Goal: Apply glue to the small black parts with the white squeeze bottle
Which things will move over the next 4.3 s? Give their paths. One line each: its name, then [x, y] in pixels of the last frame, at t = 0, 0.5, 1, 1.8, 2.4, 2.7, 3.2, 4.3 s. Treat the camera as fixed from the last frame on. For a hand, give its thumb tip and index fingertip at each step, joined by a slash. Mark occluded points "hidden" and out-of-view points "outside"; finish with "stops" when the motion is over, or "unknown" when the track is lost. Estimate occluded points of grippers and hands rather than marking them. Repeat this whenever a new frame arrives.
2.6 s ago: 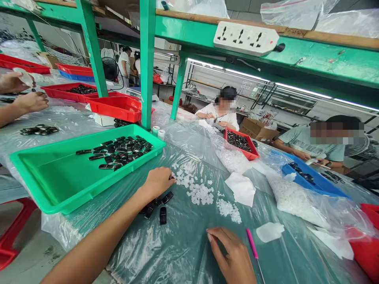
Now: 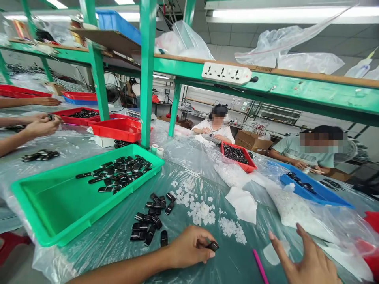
white squeeze bottle: [276, 252] hidden hidden [251, 242] [240, 248] [242, 252] [243, 254] [241, 256]
left hand: [220, 257]/[219, 252] [218, 261]/[220, 254] [220, 262]/[220, 254] [218, 255]/[220, 247] [218, 252]/[218, 243] [217, 252]/[217, 244] [217, 252]/[217, 245] [214, 249]/[216, 248]

